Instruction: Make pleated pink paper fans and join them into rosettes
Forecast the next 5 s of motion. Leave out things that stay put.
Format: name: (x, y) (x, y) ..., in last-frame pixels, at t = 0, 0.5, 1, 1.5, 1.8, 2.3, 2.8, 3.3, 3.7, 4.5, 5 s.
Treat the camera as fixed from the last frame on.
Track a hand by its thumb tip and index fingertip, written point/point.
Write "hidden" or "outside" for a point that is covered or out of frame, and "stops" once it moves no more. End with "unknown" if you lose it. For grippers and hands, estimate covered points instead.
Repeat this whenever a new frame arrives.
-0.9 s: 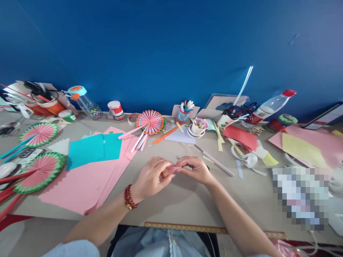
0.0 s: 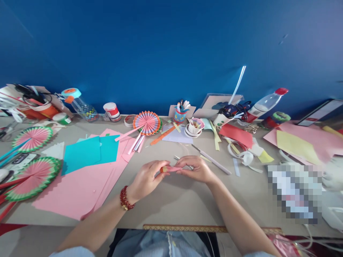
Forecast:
pleated pink paper fan with orange edge: (169, 169) (169, 170) (169, 170) (167, 172) (168, 170) (167, 165) (166, 161) (166, 162) (169, 163) (179, 177) (177, 166)
left hand: (166, 172)/(170, 163) (169, 171)/(171, 171) (168, 170)/(169, 173) (171, 177)/(169, 159) (168, 174)/(169, 160) (169, 172)/(164, 147) (165, 164)/(167, 152) (164, 164)/(164, 150) (166, 165)/(165, 150) (180, 169)/(180, 169) (177, 162)/(177, 161)
right hand: (177, 172)/(177, 171) (174, 171)/(173, 172) (175, 172)/(175, 174) (178, 175)/(178, 176) (176, 174)/(177, 172) (177, 169)/(176, 166) (175, 167)/(173, 162) (175, 166)/(172, 162) (177, 166)/(177, 166) (184, 167)/(179, 164) (178, 170)/(174, 152)

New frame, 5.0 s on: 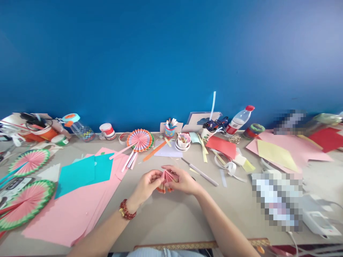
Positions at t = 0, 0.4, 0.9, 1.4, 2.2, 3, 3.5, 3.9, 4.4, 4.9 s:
pleated pink paper fan with orange edge: (165, 181) (161, 183) (167, 176) (166, 176) (162, 176) (161, 178) (158, 177) (161, 177) (163, 178) (161, 181)
left hand: (165, 177)/(165, 176) (164, 175)/(164, 175) (163, 174)/(167, 176) (162, 172)/(165, 172) (160, 173)/(160, 174) (161, 175)/(163, 175) (161, 173)/(161, 172) (159, 172)/(160, 171) (161, 177)/(164, 174) (159, 177)/(163, 177)
right hand: (166, 185)/(162, 167) (172, 178)/(165, 174) (169, 172)/(174, 157) (167, 171)/(166, 171) (169, 173)/(169, 176) (164, 175)/(164, 177) (164, 176)/(164, 175) (166, 177)/(167, 173) (166, 177)/(167, 173) (167, 180)/(165, 179)

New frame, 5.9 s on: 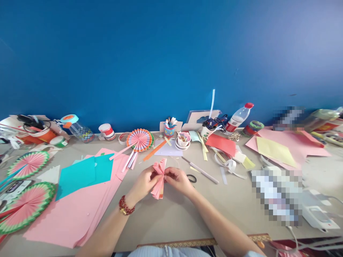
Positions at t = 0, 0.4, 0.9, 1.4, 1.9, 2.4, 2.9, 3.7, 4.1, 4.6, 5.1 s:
pleated pink paper fan with orange edge: (160, 178) (159, 179) (164, 181) (162, 183) (166, 177) stops

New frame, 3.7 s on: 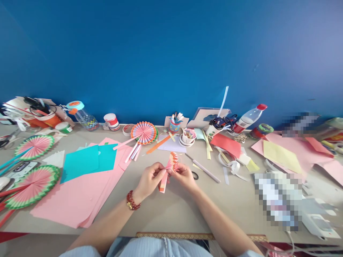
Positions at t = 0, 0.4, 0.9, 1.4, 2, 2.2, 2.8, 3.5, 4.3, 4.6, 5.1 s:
pleated pink paper fan with orange edge: (168, 171) (169, 171) (169, 169) (169, 170) (167, 174) (167, 175) (164, 177) (165, 179) (167, 180) (168, 174) (169, 173)

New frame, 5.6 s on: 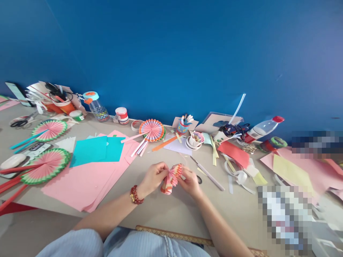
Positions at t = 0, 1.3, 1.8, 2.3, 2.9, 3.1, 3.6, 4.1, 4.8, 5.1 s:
pleated pink paper fan with orange edge: (172, 178) (176, 174) (179, 172) (179, 174) (180, 169) (181, 168) (182, 168) (176, 171) stops
left hand: (171, 170)/(168, 175) (172, 171)/(170, 175) (173, 172)/(174, 174) (173, 170)/(173, 174) (171, 178)/(175, 168) (170, 176)/(174, 168) (170, 175)/(176, 169) (173, 170)/(173, 170) (172, 169)/(172, 171) (173, 170)/(171, 173)
right hand: (175, 174)/(172, 174) (175, 173)/(174, 171) (177, 171)/(175, 170) (178, 172)/(176, 171) (180, 167)/(177, 168) (179, 166)/(176, 168) (179, 166)/(177, 169) (177, 170)/(175, 172) stops

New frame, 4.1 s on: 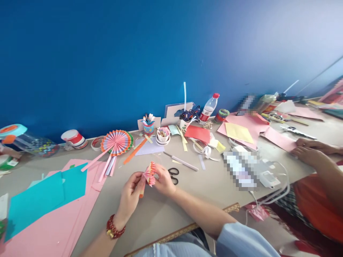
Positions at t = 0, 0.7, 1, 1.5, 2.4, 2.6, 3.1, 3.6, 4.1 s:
pleated pink paper fan with orange edge: (148, 176) (147, 177) (147, 178) (145, 180) (142, 181) (142, 182) (142, 180) stops
red paper sheet: (198, 133) (198, 133) (198, 133) (198, 133) (198, 133) (198, 133) (197, 132) (223, 121) (207, 131)
right hand: (148, 175)/(148, 177) (146, 176)/(145, 179) (147, 177)/(147, 180) (147, 178)/(148, 180) (189, 152)/(187, 151) (181, 154)/(180, 153) (198, 138)/(197, 134) (229, 123)/(228, 119) (215, 140)/(217, 134)

